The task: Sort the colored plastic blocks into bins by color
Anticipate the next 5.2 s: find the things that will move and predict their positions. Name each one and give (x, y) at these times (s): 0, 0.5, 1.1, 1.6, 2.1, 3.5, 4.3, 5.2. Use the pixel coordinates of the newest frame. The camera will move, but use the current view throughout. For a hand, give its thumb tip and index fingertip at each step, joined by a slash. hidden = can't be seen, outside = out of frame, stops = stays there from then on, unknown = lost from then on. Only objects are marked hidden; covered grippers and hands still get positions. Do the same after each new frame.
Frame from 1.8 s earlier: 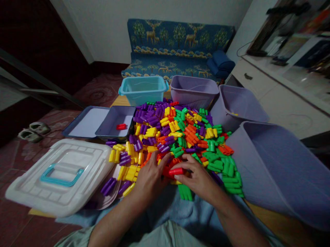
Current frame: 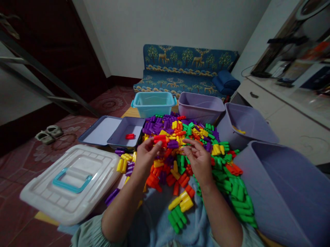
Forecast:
red plastic block: (160, 140) (130, 130) stops
bunch of purple blocks: (173, 144) (173, 144) (176, 144) (178, 144) (184, 146) (187, 146) (187, 145) (190, 145)
left hand: (164, 143)/(162, 140) (143, 133)/(143, 129) (163, 138)/(168, 131) (163, 142)/(165, 130) (171, 137)/(169, 133) (174, 139)/(177, 134) (173, 139)/(174, 134) (186, 146)/(183, 136)
right hand: (185, 147)/(184, 141) (195, 144)/(192, 142) (174, 153)/(169, 141) (178, 147)/(175, 142) (187, 143)/(182, 143) (183, 149)/(186, 142) (184, 148)/(186, 143) (191, 145)/(188, 141)

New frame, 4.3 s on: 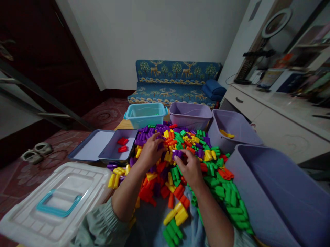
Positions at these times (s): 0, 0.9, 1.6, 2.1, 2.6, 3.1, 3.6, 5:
bunch of purple blocks: (178, 154) (180, 153) (181, 154) (187, 109) hidden hidden hidden hidden
left hand: (165, 148)/(165, 143) (176, 155)/(174, 145) (183, 160)/(179, 148) (183, 107)/(179, 103) (168, 154)/(170, 145) (170, 160)/(172, 152) (169, 158)/(172, 156) (162, 170)/(164, 158)
right hand: (176, 156)/(178, 152) (181, 153)/(179, 149) (180, 155)/(180, 148) (192, 108)/(189, 108) (195, 143)/(194, 142) (182, 157)/(178, 146) (181, 155)/(180, 152) (175, 163)/(169, 153)

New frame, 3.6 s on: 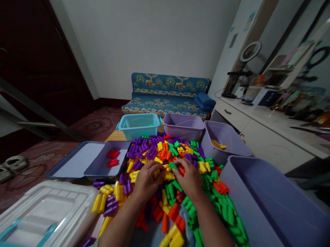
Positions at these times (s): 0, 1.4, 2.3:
left hand: (162, 172)/(166, 170) (155, 186)/(157, 172) (137, 154)/(155, 153)
right hand: (175, 168)/(174, 165) (169, 178)/(163, 166) (171, 174)/(166, 171)

